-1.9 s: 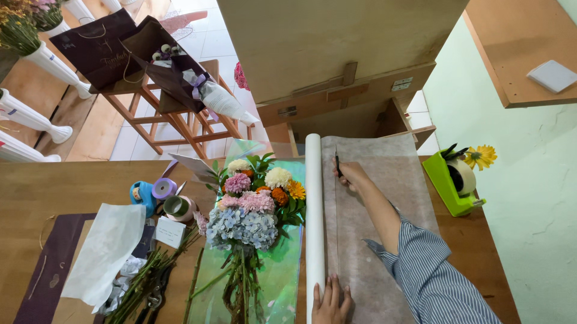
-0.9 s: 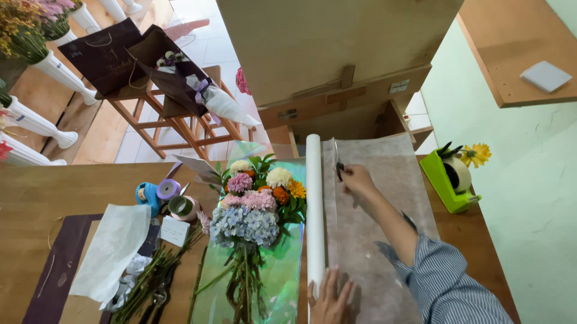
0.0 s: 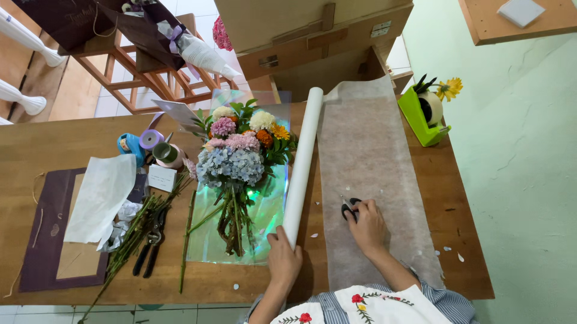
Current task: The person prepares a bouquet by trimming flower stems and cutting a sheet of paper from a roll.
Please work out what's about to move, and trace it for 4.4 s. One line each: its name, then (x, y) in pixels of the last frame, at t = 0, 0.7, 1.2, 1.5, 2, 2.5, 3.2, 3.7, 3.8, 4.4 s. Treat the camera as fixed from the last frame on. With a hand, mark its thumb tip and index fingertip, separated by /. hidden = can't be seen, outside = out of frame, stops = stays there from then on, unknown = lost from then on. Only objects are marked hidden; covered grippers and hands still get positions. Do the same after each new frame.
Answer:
black-handled scissors: (349, 207) (349, 205) (350, 206) (350, 208) (364, 205) (425, 196) (424, 203) stops
roll of white wrapping paper: (298, 184) (289, 198) stops
translucent white paper sheet: (370, 176) (370, 176) (370, 176) (370, 176) (368, 176) (328, 189) (319, 188) (333, 187) (347, 183) (363, 183)
left hand: (297, 247)/(284, 234) (324, 261)/(314, 261) (325, 269)/(324, 267) (330, 270)/(325, 268) (319, 268)/(323, 266) (255, 243)/(235, 245) (271, 250)/(242, 239) (297, 253)/(276, 235) (322, 261)/(306, 244) (343, 220)/(313, 205)
right hand: (346, 213)/(353, 209) (348, 214)/(353, 206) (349, 215)/(353, 208) (349, 219)/(352, 209) (367, 214)/(372, 202) (415, 204)/(422, 202) (359, 219)/(357, 207) (317, 247)/(319, 242) (345, 233)/(339, 225) (347, 222)/(352, 237)

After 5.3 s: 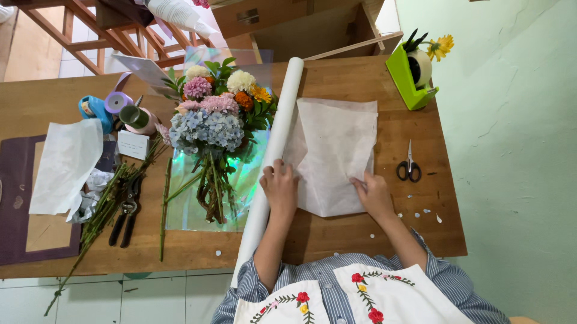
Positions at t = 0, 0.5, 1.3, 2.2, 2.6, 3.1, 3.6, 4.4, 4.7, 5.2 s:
translucent white paper sheet: (334, 157) (332, 155) (330, 165) (340, 161) (323, 146) (324, 164) (323, 170) (324, 179) (328, 173) (335, 173)
left hand: (296, 180)/(290, 169) (291, 192)/(289, 190) (291, 218)/(273, 200) (308, 175)/(295, 166) (301, 188)/(290, 180) (284, 190)/(259, 187) (327, 224)/(328, 221) (315, 211)/(292, 189) (322, 198)/(309, 178) (326, 206)/(314, 206)
right hand: (351, 179)/(360, 185) (371, 183)/(377, 186) (334, 205)/(345, 187) (366, 195)/(379, 184) (346, 195)/(355, 198) (360, 189)/(374, 169) (361, 183)/(373, 161) (367, 180)/(384, 160) (332, 193)/(339, 169) (405, 177)/(416, 176)

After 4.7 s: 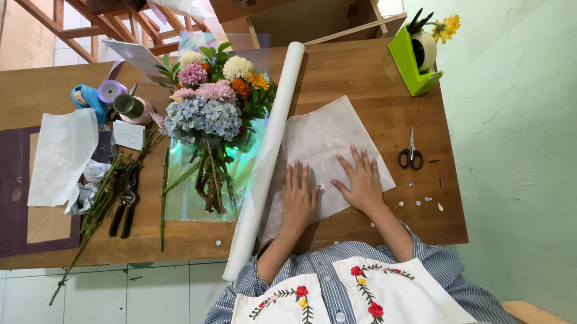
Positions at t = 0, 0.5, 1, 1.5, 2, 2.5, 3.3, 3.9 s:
black-handled scissors: (411, 153) (412, 151) (402, 190) (407, 211) (397, 189) stops
left hand: (320, 186)/(307, 166) (325, 194)/(312, 194) (339, 193)/(336, 179) (339, 193)/(337, 177) (338, 196)/(346, 178) (368, 191)/(378, 170) (376, 191)/(384, 172) (377, 193)/(370, 165)
right hand: (331, 181)/(337, 157) (404, 164)/(416, 162) (400, 202)/(412, 194) (401, 224)/(422, 215) (390, 202)/(409, 194) (393, 207)/(413, 201) (397, 204)/(415, 195) (393, 202)/(410, 194)

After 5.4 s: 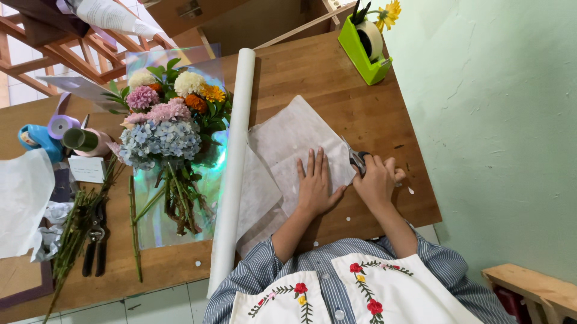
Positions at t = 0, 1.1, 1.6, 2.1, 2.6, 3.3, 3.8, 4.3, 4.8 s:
black-handled scissors: (355, 158) (331, 125) (323, 97) (332, 136) (354, 120) (359, 119) stops
translucent white paper sheet: (296, 157) (293, 148) (294, 148) (294, 133) (294, 133) (294, 133) (294, 133) (323, 149) (308, 146)
folded white paper piece: hidden hidden hidden (282, 172) (292, 188) (295, 175) (293, 174) (270, 172) (253, 153)
left hand: (347, 187)/(327, 157) (347, 187)/(321, 155) (346, 185)/(321, 154) (284, 205)/(293, 189) (256, 203)/(234, 187) (263, 177)/(267, 176) (278, 182)/(263, 176) (261, 180)/(244, 176) (237, 185)/(237, 179)
right hand: (356, 172)/(364, 161) (332, 135)/(340, 128) (323, 109)/(331, 104) (332, 144)/(339, 135) (351, 134)/(359, 131) (333, 150)/(340, 136) (310, 176)/(313, 154) (331, 163)/(332, 146) (297, 184)/(298, 166)

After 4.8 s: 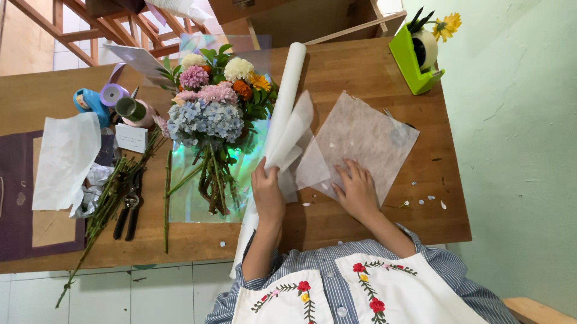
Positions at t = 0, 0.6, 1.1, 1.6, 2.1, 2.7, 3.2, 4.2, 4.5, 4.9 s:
translucent white paper sheet: (361, 148) (353, 156) (342, 160) (342, 160) (342, 160) (336, 154) (329, 154) (333, 170) stops
folded white paper piece: (293, 148) (268, 169) (186, 182) (136, 180) (120, 190) (115, 194) stops
lime green tape dispenser: (416, 59) (416, 59) (416, 59) (416, 59) (416, 59) (416, 59) (416, 59) (417, 59) (412, 64) (368, 93)
left hand: (275, 177)/(276, 172) (244, 194)/(252, 183) (169, 222)/(171, 208) (127, 221)/(124, 210) (164, 214)/(155, 197) (299, 205)/(304, 182) (296, 191)/(284, 177) (302, 193)/(291, 184) (301, 193)/(293, 189) (305, 191)/(300, 193)
right hand: (333, 184)/(336, 167) (304, 188)/(309, 170) (229, 212)/(223, 195) (209, 226)/(198, 212) (277, 178)/(275, 173) (309, 198)/(307, 175) (344, 182)/(368, 162) (417, 83)/(449, 69) (414, 85)/(431, 75) (378, 115)/(389, 101)

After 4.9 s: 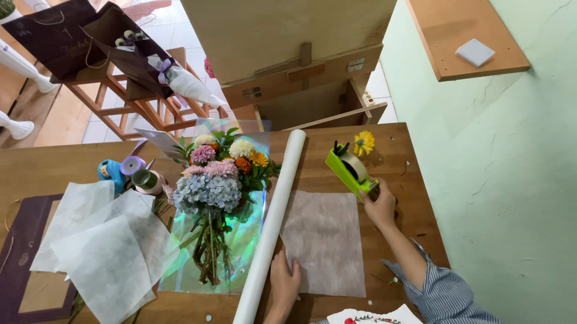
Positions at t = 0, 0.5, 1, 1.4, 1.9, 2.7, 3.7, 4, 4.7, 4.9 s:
translucent white paper sheet: (323, 243) (316, 260) (329, 245) (331, 247) (326, 248) (318, 249) (335, 239) (314, 244) (310, 247) (306, 243)
lime green tape dispenser: (351, 173) (341, 195) stops
left hand: (294, 261)/(289, 263) (292, 270)/(296, 250) (290, 256)/(285, 254) (294, 244)/(301, 246) (311, 236)/(316, 238) (316, 255)/(319, 250) (325, 279)/(319, 265) (312, 271)/(306, 259) (336, 255)/(332, 255) (328, 250)/(329, 253)
right hand: (361, 192)/(370, 180) (344, 237)/(367, 224) (357, 243)/(379, 220) (332, 262)/(327, 246) (327, 262)/(324, 252) (315, 256)/(318, 252) (331, 257)/(335, 246) (316, 269)/(320, 261) (316, 279)/(313, 266) (312, 278)/(315, 263)

